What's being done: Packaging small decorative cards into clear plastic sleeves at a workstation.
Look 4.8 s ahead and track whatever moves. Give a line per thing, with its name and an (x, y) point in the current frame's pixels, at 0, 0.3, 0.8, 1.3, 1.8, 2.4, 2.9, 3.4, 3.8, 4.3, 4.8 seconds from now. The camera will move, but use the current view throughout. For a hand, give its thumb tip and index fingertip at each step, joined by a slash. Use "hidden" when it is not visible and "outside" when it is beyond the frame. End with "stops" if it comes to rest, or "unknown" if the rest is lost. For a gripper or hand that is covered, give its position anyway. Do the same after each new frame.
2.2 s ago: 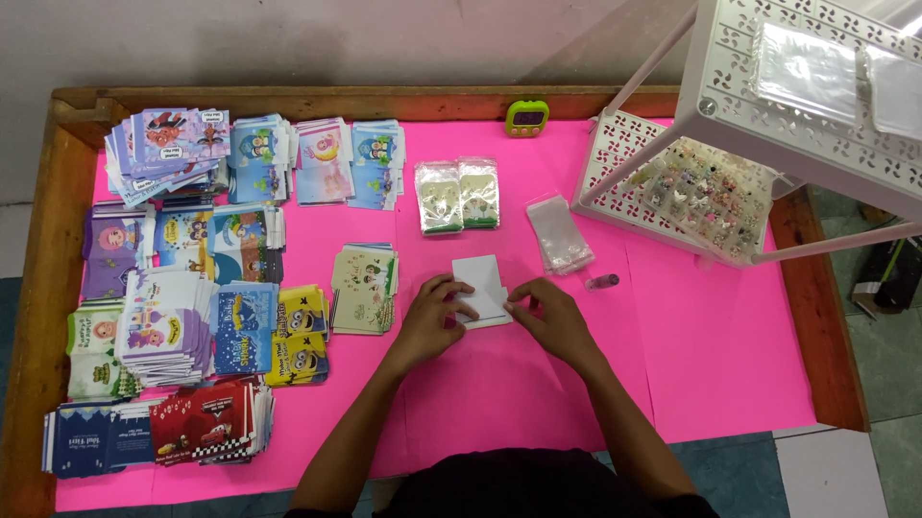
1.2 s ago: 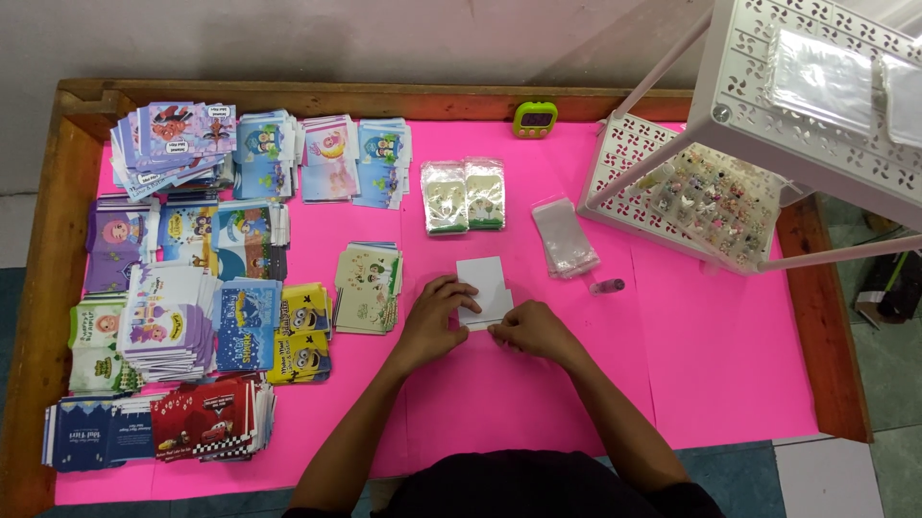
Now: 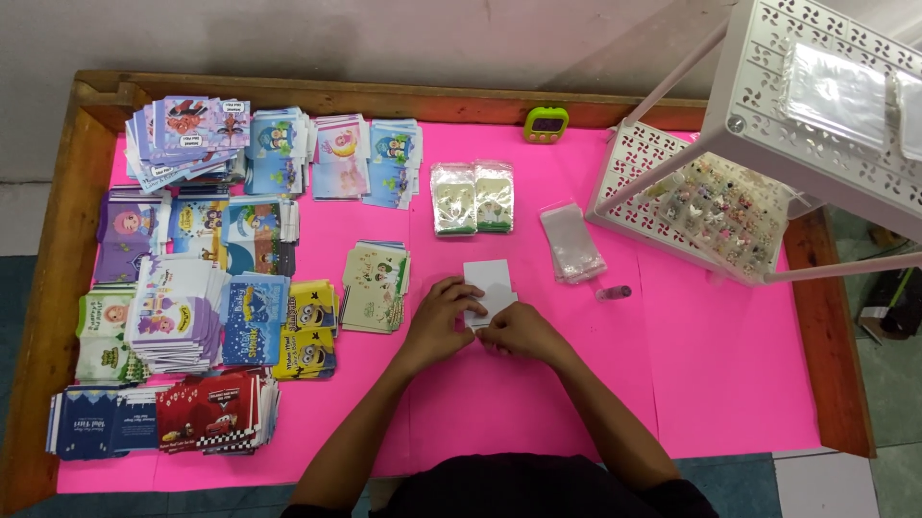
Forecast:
cream illustrated folding card with white inside: (490, 292) (491, 293) (490, 293) (490, 293) (489, 293) (490, 292) (490, 293) (491, 294) (493, 295) (497, 314) (483, 311)
left hand: (467, 333)/(482, 315) (466, 332)/(482, 314) (467, 332)/(483, 315) (467, 333)/(482, 315) (465, 332)/(482, 315) (465, 333)/(481, 316) (467, 333)/(483, 316) (466, 333)/(483, 314) (488, 326)/(494, 305) (493, 304)/(498, 293) (496, 300)/(503, 296)
right hand: (477, 335)/(490, 349) (508, 332)/(518, 345) (488, 335)/(494, 348) (497, 334)/(506, 348) (498, 333)/(504, 345) (506, 330)/(518, 344) (489, 334)/(497, 348) (517, 331)/(527, 345) (515, 321)/(530, 299) (513, 308)/(515, 290) (515, 309)/(514, 293)

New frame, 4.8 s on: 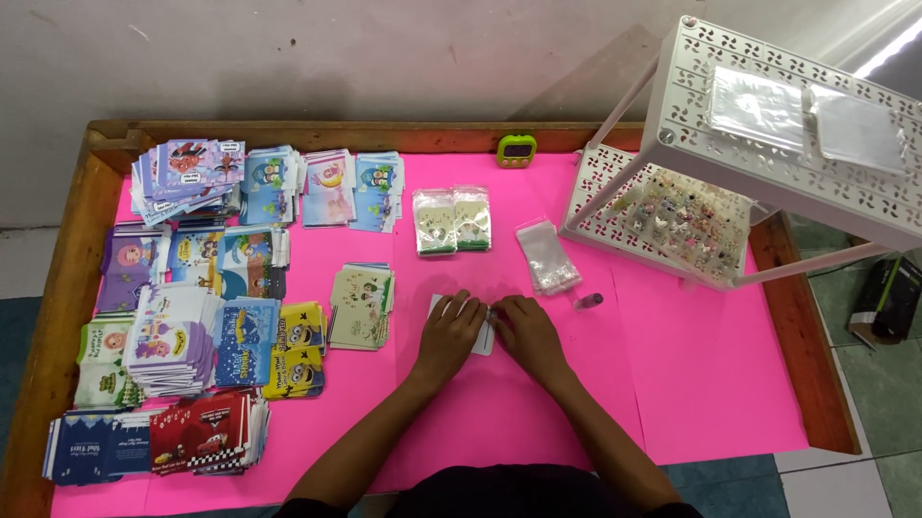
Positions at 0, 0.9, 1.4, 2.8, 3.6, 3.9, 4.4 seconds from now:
right hand: (495, 321)/(493, 306) (501, 327)/(491, 309) (505, 327)/(497, 311) (490, 308)/(500, 319) (483, 305)/(494, 316) (506, 311)/(515, 322) (488, 305)/(496, 318)

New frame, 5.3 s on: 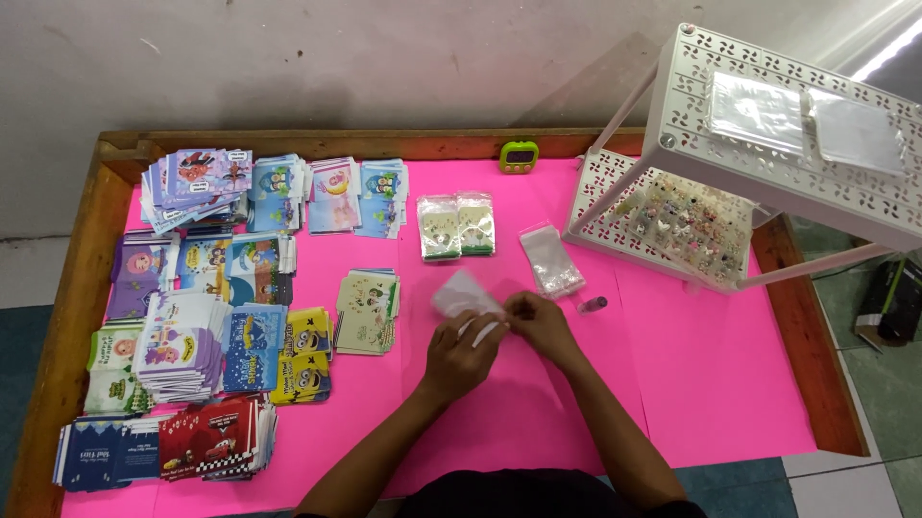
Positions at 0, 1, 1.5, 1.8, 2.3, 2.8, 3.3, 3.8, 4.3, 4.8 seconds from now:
cream illustrated folding card with white inside: (468, 304) (503, 278) (498, 280) (498, 281) (490, 284) (491, 285) (483, 284) (483, 285) (488, 293) (488, 298)
left hand: (500, 335)/(505, 326) (479, 308)/(478, 308) (471, 303)/(469, 293) (469, 303)/(468, 290) (479, 306)/(476, 297) (482, 305)/(484, 300) (465, 295)/(466, 292) (462, 294)/(464, 289) (466, 298)/(468, 294) (466, 300)/(470, 296)
right hand: (501, 320)/(502, 306) (497, 301)/(500, 315) (518, 307)/(514, 280) (524, 296)/(515, 283) (501, 301)/(500, 296) (499, 300)/(503, 300) (484, 309)/(486, 299) (483, 312)/(488, 310) (484, 306)/(493, 312) (491, 301)/(499, 312)

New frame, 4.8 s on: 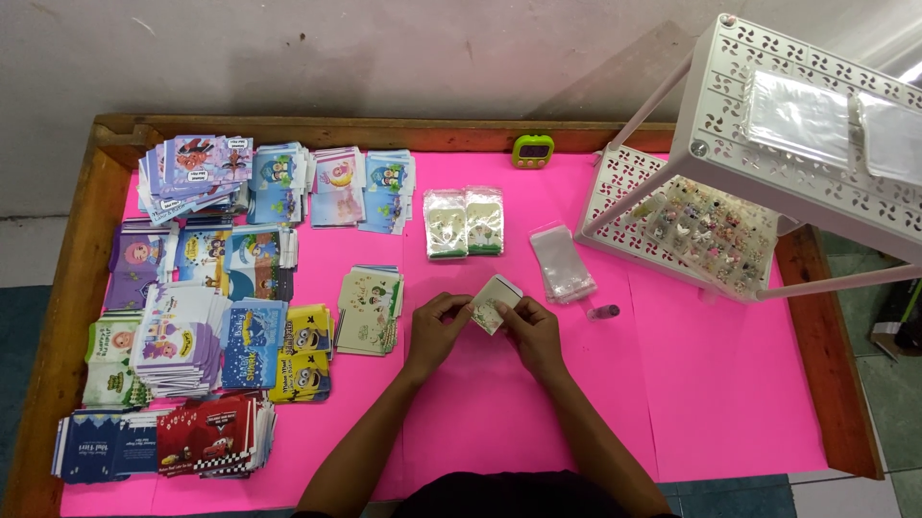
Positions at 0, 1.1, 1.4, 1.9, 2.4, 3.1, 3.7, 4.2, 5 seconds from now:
right hand: (497, 306)/(505, 318) (497, 303)/(507, 322) (501, 300)/(506, 318) (505, 297)/(509, 314) (490, 315)/(499, 316) (489, 317)/(495, 310) (496, 305)/(498, 312) (508, 298)/(509, 310) (508, 300)/(500, 296)

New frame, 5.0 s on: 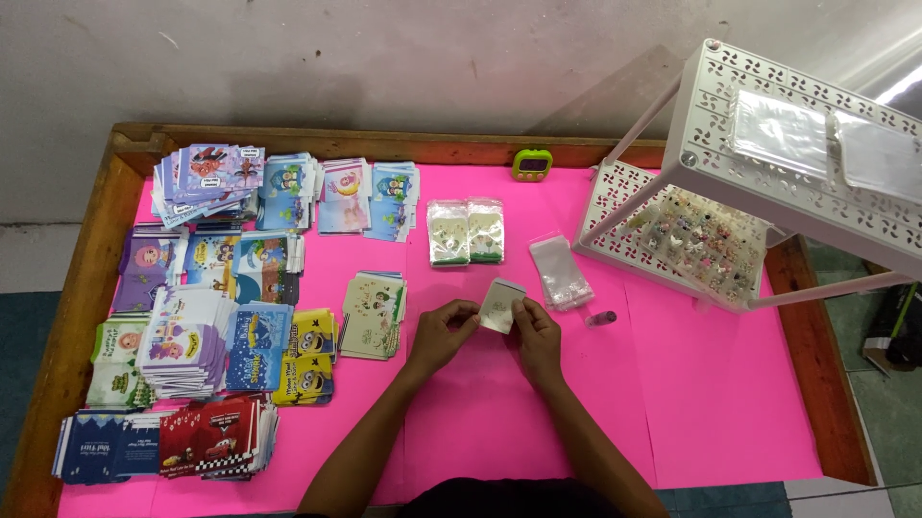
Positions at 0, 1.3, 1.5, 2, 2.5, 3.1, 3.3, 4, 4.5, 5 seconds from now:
cream illustrated folding card with white inside: (500, 307) (480, 345) (480, 347) (474, 341) (472, 316) (465, 330) (465, 334) (477, 349) (462, 331) (497, 322)
left hand: (478, 317)/(481, 309) (481, 317)/(482, 319) (482, 319)/(483, 320) (474, 313)/(475, 315) (472, 308)/(468, 304) (478, 311)/(466, 295) (470, 313)/(468, 311) (477, 321)/(479, 323) (457, 302)/(457, 306) (506, 355)/(501, 331)
right hand: (510, 301)/(501, 297) (492, 326)/(483, 334) (489, 327)/(483, 334) (486, 329)/(483, 337) (488, 320)/(487, 325) (479, 330)/(481, 332) (480, 331)/(481, 331) (485, 327)/(481, 335) (486, 337)/(488, 345) (512, 314)/(498, 323)

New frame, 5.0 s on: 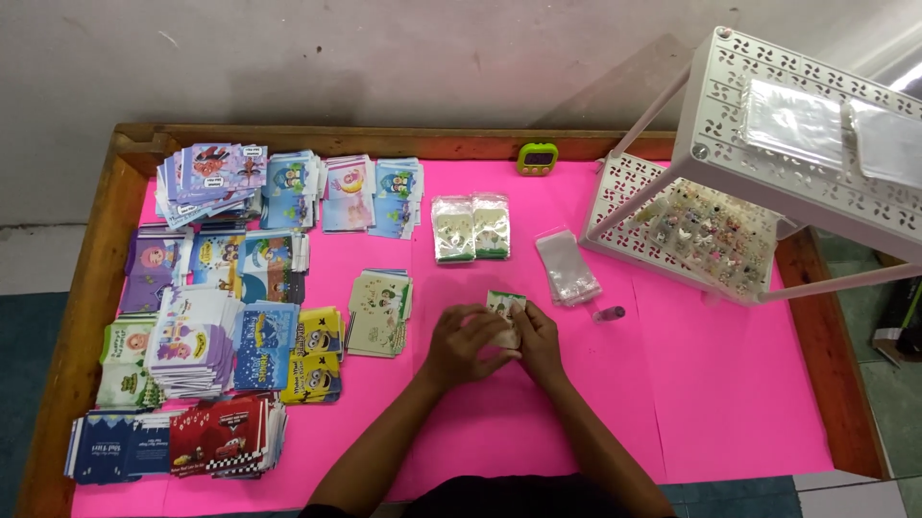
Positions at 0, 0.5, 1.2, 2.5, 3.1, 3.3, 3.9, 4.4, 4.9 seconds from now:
cream illustrated folding card with white inside: (504, 317) (487, 347) (477, 339) (502, 309) (510, 304) (507, 302) (505, 337) (502, 335) (484, 326)
clear plastic sleeve: (568, 268) (568, 268) (568, 268) (568, 268) (568, 268) (568, 268) (567, 261) (567, 261) (463, 297)
left hand: (514, 350)/(509, 325) (495, 318)/(490, 319) (471, 306)/(468, 306) (487, 318)/(478, 305) (493, 322)/(486, 299) (491, 320)/(482, 296) (488, 321)/(488, 308) (485, 316)/(486, 311) (471, 308)/(474, 287)
right hand: (520, 308)/(505, 318) (502, 324)/(497, 340) (500, 318)/(486, 317) (497, 326)/(512, 302) (507, 322)/(523, 297) (519, 318)/(535, 298) (559, 282)/(564, 272) (562, 280)/(563, 280) (487, 325)/(484, 317)

